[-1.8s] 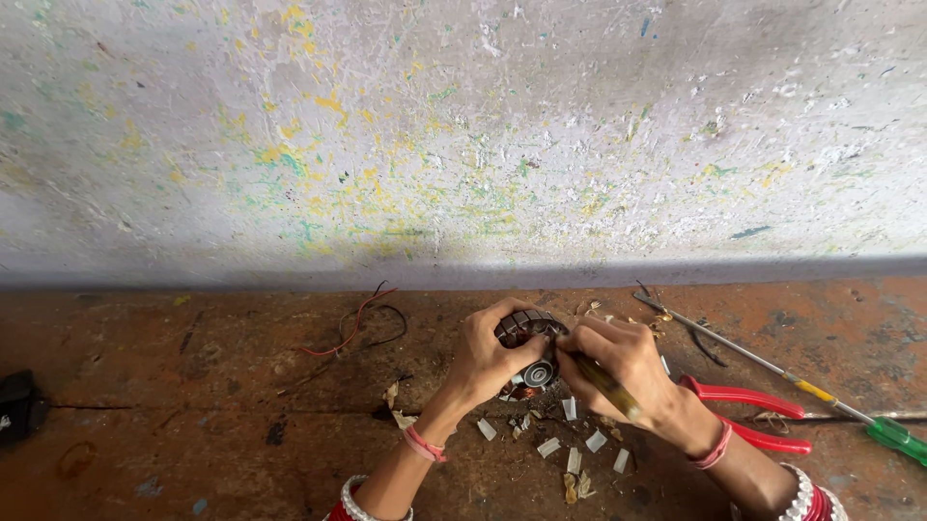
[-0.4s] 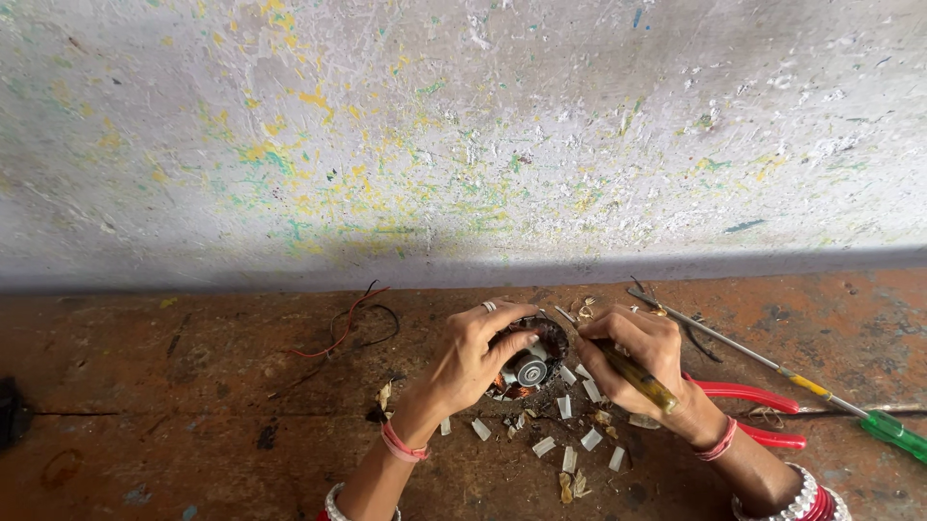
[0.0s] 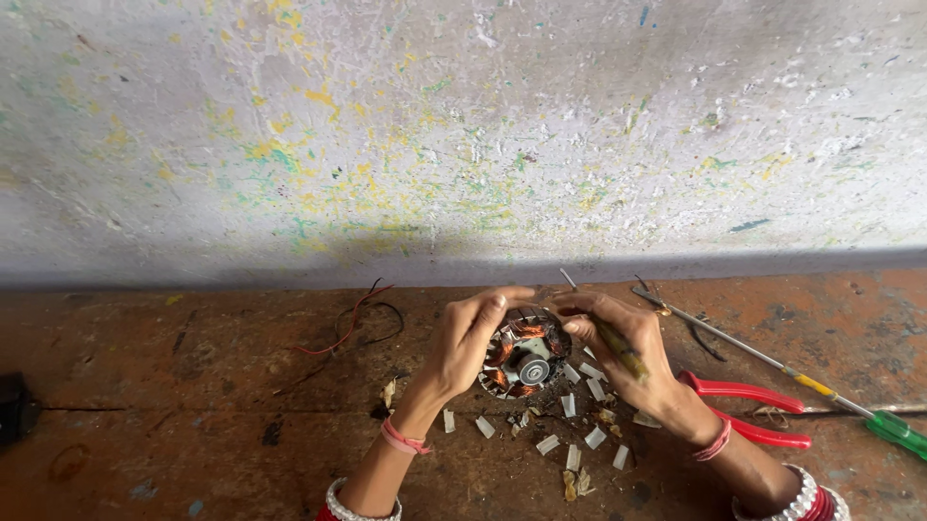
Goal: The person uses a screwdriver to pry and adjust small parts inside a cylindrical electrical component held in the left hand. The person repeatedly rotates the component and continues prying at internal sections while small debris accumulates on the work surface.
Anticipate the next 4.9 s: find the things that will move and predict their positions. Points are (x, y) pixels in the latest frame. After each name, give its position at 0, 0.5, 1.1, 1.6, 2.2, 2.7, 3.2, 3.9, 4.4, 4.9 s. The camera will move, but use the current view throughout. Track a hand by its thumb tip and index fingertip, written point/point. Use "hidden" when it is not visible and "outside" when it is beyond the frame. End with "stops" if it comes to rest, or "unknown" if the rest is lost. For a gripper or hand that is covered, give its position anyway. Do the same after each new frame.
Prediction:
round motor stator with copper windings and shaft: (521, 353) (527, 351) (532, 346) (536, 342) (530, 338) (521, 331) (507, 334) stops
small yellow-handled screwdriver: (611, 337) (599, 343) (602, 345) (593, 355) (624, 341) (633, 358) (614, 340) (597, 360) (570, 347) (569, 333)
left hand: (494, 305)/(515, 300) (527, 336)/(531, 284) (547, 357)/(550, 306) (552, 357)/(543, 289) (524, 341)/(517, 314) (568, 363)/(517, 294) (507, 347)/(521, 304) (502, 349)/(522, 308) (508, 352)/(523, 306) (511, 352)/(524, 307)
right hand: (567, 323)/(558, 299) (552, 341)/(555, 304) (559, 328)/(558, 314) (568, 322)/(569, 307) (578, 315)/(568, 313) (589, 337)/(563, 329) (574, 325)/(562, 312) (572, 329)/(554, 329) (547, 352)/(548, 327) (545, 346)/(553, 342)

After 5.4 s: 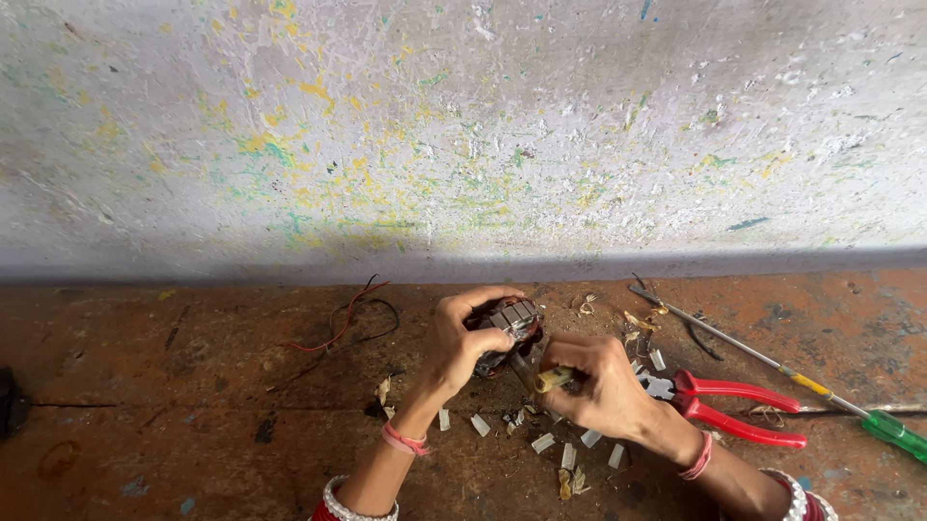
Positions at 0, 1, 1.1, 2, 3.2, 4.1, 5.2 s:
round motor stator with copper windings and shaft: (505, 331) (520, 347) (522, 349) (534, 343) (527, 343) (540, 347) (536, 344)
small yellow-handled screwdriver: (553, 378) (568, 369) (568, 368) (575, 351) (586, 355) (573, 369) (595, 327)
left hand: (504, 342)/(515, 301) (520, 355)/(499, 313) (519, 356)/(506, 318) (545, 347)/(529, 321) (538, 351)/(530, 316) (568, 361)/(557, 319) (557, 387)/(553, 306)
right hand: (552, 382)/(548, 383) (558, 352)/(544, 311) (559, 356)/(549, 310) (548, 357)/(555, 304) (548, 351)/(551, 325) (564, 338)/(562, 336) (564, 330)/(564, 329)

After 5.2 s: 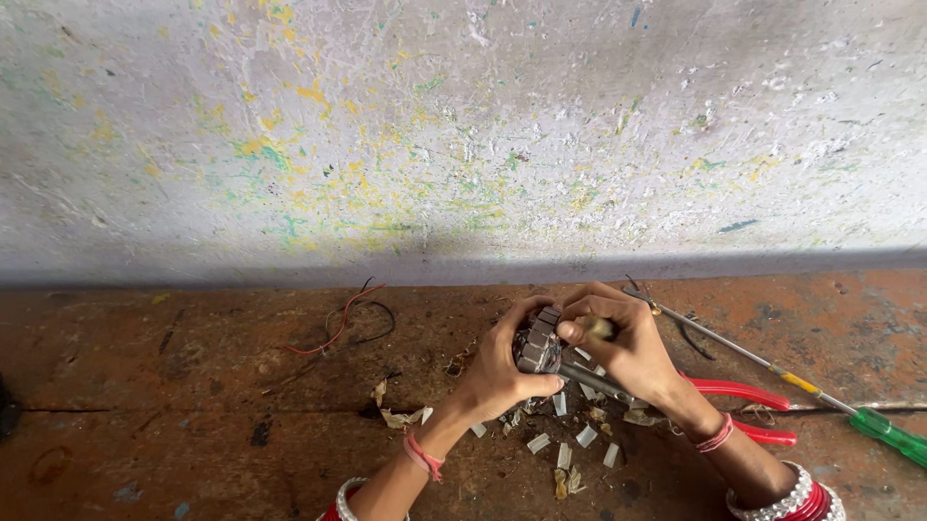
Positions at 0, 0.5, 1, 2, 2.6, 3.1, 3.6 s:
small yellow-handled screwdriver: (594, 327) (574, 352) (590, 334) (639, 304) (580, 316) (588, 325) (583, 328)
left hand: (557, 387)/(552, 307) (544, 381)/(532, 306) (564, 384)/(537, 294) (564, 378)/(534, 296) (564, 376)/(534, 297) (524, 332)/(528, 317) (529, 327)/(531, 315)
right hand: (563, 331)/(563, 330) (579, 346)/(562, 333) (565, 347)/(558, 335) (591, 301)/(594, 312) (563, 342)/(557, 333) (564, 340)/(561, 332) (560, 341)/(571, 341)

